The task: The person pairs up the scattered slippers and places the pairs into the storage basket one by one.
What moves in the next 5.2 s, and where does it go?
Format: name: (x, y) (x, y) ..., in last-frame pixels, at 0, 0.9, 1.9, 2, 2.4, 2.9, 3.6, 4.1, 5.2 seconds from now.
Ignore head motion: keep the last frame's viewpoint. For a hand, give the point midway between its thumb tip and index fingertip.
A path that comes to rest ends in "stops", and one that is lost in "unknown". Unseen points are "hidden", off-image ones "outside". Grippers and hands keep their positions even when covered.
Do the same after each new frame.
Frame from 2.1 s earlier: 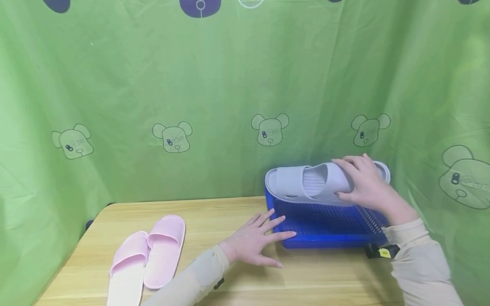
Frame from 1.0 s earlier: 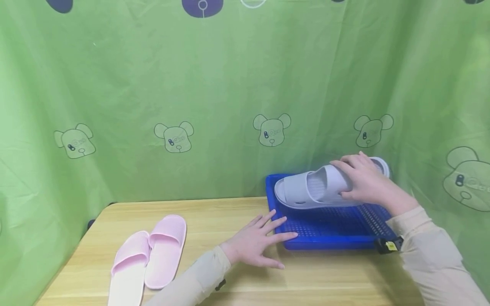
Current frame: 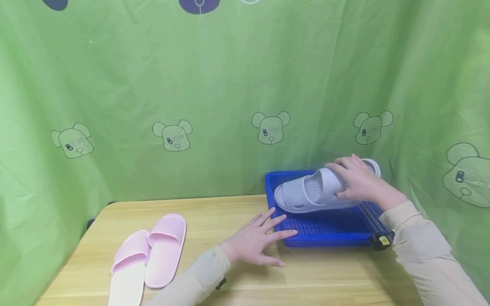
right hand: (341, 180) (340, 183) (340, 183) (340, 183) (335, 180) (330, 177) (329, 173) (330, 170) (331, 165)

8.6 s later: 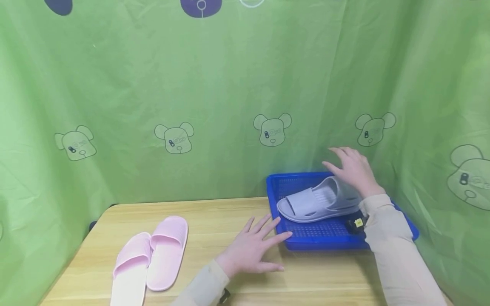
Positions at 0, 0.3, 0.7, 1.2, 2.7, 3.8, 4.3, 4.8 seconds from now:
left hand: (298, 248) (291, 248) (277, 247) (261, 241) (214, 224) (179, 219) (165, 224) (156, 229)
right hand: (337, 155) (331, 158) (325, 163) (317, 168) (281, 192) (252, 207) (241, 214) (230, 221)

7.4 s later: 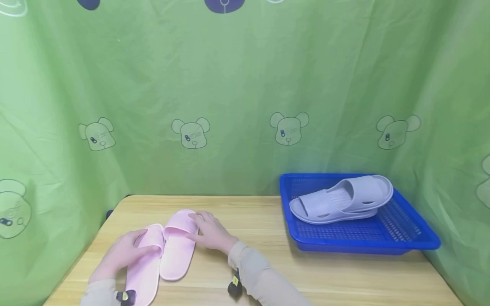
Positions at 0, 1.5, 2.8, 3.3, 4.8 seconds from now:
pink slipper: (145, 264) (141, 256) (146, 248) (146, 245) (142, 241)
pink slipper: (180, 244) (179, 244) (186, 240) (191, 235) (205, 224)
left hand: (166, 236) (154, 226) (151, 222) (149, 221) (143, 218)
right hand: (200, 223) (189, 220) (203, 213) (211, 210) (230, 202)

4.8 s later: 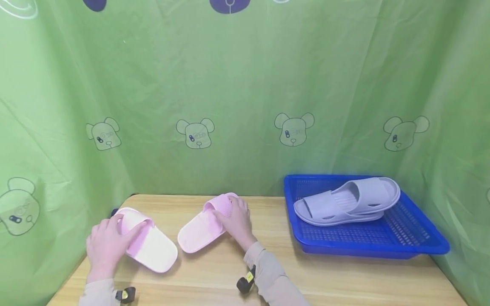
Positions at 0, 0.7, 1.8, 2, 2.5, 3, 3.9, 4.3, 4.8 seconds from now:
pink slipper: (146, 241) (150, 237) (156, 234) (157, 235) (159, 234) (164, 234) stops
pink slipper: (208, 224) (207, 225) (208, 222) (207, 222) (205, 223) (205, 222) (203, 224) (201, 224) (197, 222)
left hand: (147, 218) (152, 217) (157, 219) (158, 218) (160, 218) (165, 219) (171, 219) (172, 220) (168, 219)
right hand: (233, 203) (232, 202) (232, 199) (232, 199) (230, 200) (229, 200) (227, 202) (224, 202) (221, 202)

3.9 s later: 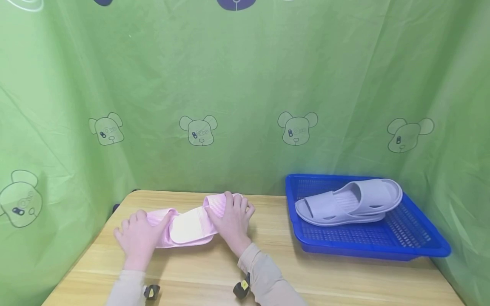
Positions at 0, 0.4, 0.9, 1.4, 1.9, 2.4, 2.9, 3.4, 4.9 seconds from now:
pink slipper: (170, 230) (169, 230) (167, 229) stops
pink slipper: (204, 221) (202, 221) (199, 219) (193, 220) (189, 220) (188, 219) (188, 220) (188, 221) (182, 222)
left hand: (173, 215) (174, 217) (170, 216) (167, 215) (164, 214) (163, 214) (162, 212) (163, 212) (168, 213)
right hand: (228, 199) (226, 200) (223, 200) (216, 205) (211, 211) (210, 215) (211, 217) (211, 219) (205, 221)

